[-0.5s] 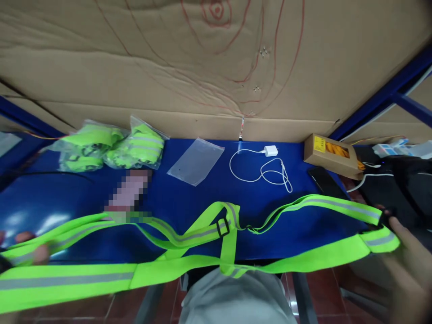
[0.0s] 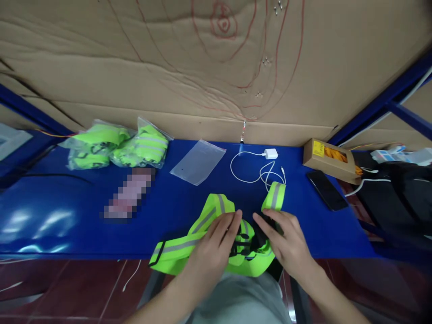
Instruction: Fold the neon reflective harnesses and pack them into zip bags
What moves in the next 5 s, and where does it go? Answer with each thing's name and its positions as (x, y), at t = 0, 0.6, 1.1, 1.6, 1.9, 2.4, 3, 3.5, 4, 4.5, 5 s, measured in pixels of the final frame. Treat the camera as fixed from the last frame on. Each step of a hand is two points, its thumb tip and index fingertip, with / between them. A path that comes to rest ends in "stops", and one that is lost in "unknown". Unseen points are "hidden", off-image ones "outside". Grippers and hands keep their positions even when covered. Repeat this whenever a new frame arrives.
neon green reflective harness: (229, 238) (236, 235) (251, 253) (247, 239) (243, 229) (239, 225) (234, 224) (234, 223) (233, 224) (236, 218) (240, 218)
left hand: (214, 242)/(242, 212) (228, 227)/(249, 194) (254, 274)/(226, 193) (251, 216)/(250, 220) (249, 188)/(250, 189) (249, 189)/(247, 180) (248, 192)/(245, 178) (239, 190)/(255, 190) (245, 184)/(252, 188) (233, 183)/(252, 188) (239, 202)/(248, 189)
right hand: (274, 229)/(258, 215) (254, 230)/(248, 201) (277, 278)/(253, 232) (291, 202)/(266, 194) (256, 184)/(251, 182) (247, 188)/(239, 181) (244, 185)/(240, 172) (253, 181)/(239, 174) (248, 183)/(245, 167) (252, 187)/(237, 181) (245, 192)/(239, 171)

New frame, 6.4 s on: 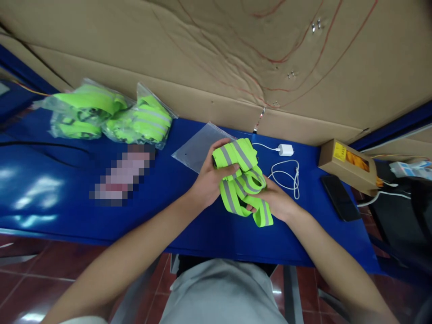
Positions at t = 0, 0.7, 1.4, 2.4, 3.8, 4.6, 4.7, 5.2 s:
neon green reflective harness: (242, 178) (247, 180) (256, 196) (261, 199) (250, 182) (241, 174) (242, 176) (252, 179)
left hand: (242, 166)/(229, 143) (251, 181)/(243, 149) (259, 191)/(245, 159) (267, 201)/(263, 191) (252, 198)/(252, 159) (239, 163)/(243, 156) (245, 168)/(245, 160) (253, 190)/(255, 168)
right hand: (246, 195)/(242, 175) (246, 187)/(242, 185) (252, 185)/(253, 166) (252, 187)/(258, 169) (262, 184)/(255, 161) (259, 177)/(250, 176) (254, 183)/(249, 184) (263, 177)/(252, 176)

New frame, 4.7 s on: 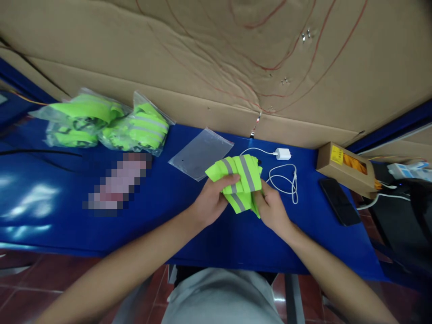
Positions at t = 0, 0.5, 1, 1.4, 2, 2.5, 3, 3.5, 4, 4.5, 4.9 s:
neon green reflective harness: (238, 182) (248, 185) (250, 193) (252, 184) (249, 190) (252, 192) (249, 196) (265, 176) (254, 194) (271, 171) (274, 170)
clear plastic zip bag: (200, 154) (200, 154) (200, 154) (200, 154) (200, 154) (200, 154) (200, 154) (198, 159) (203, 180) (217, 183) (217, 186)
left hand: (240, 175)/(241, 166) (249, 197)/(251, 174) (256, 221)/(262, 187) (255, 188)/(241, 164) (255, 188)/(244, 177) (258, 210)/(251, 181) (241, 183)/(236, 150) (226, 173)/(218, 143) (230, 192)/(230, 151) (239, 204)/(246, 164) (232, 183)/(245, 180)
right hand: (251, 188)/(246, 189) (259, 183)/(249, 182) (257, 178)/(251, 178) (263, 178)/(259, 162) (253, 183)/(251, 169) (247, 200)/(246, 179) (251, 189)/(251, 177) (270, 171)/(268, 161) (256, 191)/(256, 175) (274, 165)/(278, 159) (279, 163)/(284, 159)

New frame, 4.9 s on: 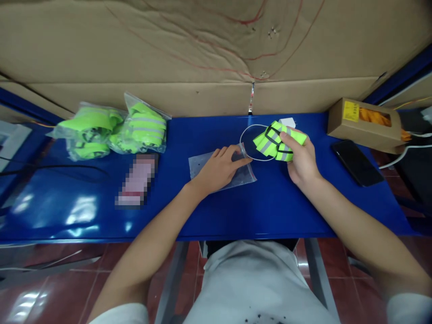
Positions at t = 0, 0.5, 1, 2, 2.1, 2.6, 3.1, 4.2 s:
neon green reflective harness: (278, 142) (268, 153) (268, 157) (263, 166) (263, 165) (263, 178) (249, 177) (239, 191)
clear plastic zip bag: (222, 169) (221, 167) (230, 180) (234, 210) (234, 203) (239, 203) (234, 194) (239, 187)
left hand: (237, 164)/(250, 159) (242, 163)/(242, 162) (245, 166)/(249, 166) (254, 170)/(262, 174) (255, 173)/(261, 170) (261, 191)/(259, 162) (257, 174)/(250, 153) (249, 165)/(251, 169)
right hand: (281, 133)/(287, 129) (260, 151)/(267, 141) (258, 159)/(265, 147) (260, 167)/(260, 151) (259, 170)/(260, 153) (255, 182)/(255, 165) (255, 164)/(247, 156) (269, 171)/(266, 176)

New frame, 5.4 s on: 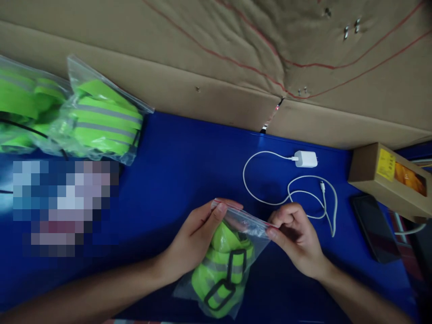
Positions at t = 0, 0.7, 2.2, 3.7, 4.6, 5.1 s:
neon green reflective harness: (223, 265) (221, 275) (226, 285) (222, 293) (219, 293) (222, 301)
clear plastic zip bag: (225, 258) (225, 266) (229, 276) (225, 283) (223, 286) (224, 293)
left hand: (228, 203)/(241, 209) (233, 212)/(247, 221) (250, 271)/(259, 223) (245, 241)/(246, 240) (248, 248)/(249, 248) (251, 253)/(253, 253)
right hand: (270, 231)/(278, 222) (270, 242)/(272, 244) (267, 252)/(270, 254) (261, 258)/(265, 258) (259, 260)/(260, 259) (259, 255)/(259, 258)

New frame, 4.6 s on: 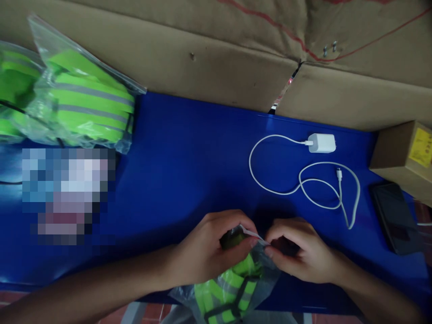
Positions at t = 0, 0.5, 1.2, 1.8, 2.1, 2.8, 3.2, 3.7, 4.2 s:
neon green reflective harness: (226, 284) (229, 291) (229, 290) (230, 290) (231, 290) (231, 286) (231, 281) (230, 275) (252, 221)
clear plastic zip bag: (229, 277) (231, 284) (233, 284) (233, 283) (234, 282) (233, 278) (234, 273) (233, 268) (260, 216)
left hand: (255, 241)/(256, 240) (259, 245)/(261, 245) (249, 239)/(259, 239) (254, 238)/(262, 240) (253, 238)/(265, 241) (246, 229)/(259, 233) (242, 224)/(255, 227) (235, 215)/(248, 219) unknown
right hand: (266, 250)/(268, 251) (266, 246)/(268, 249) (268, 247)/(268, 246) (266, 244)/(267, 246) (267, 246)/(268, 246) (269, 249)/(273, 249) (271, 249)/(275, 249) (273, 245)/(276, 246) (293, 205)/(288, 198)

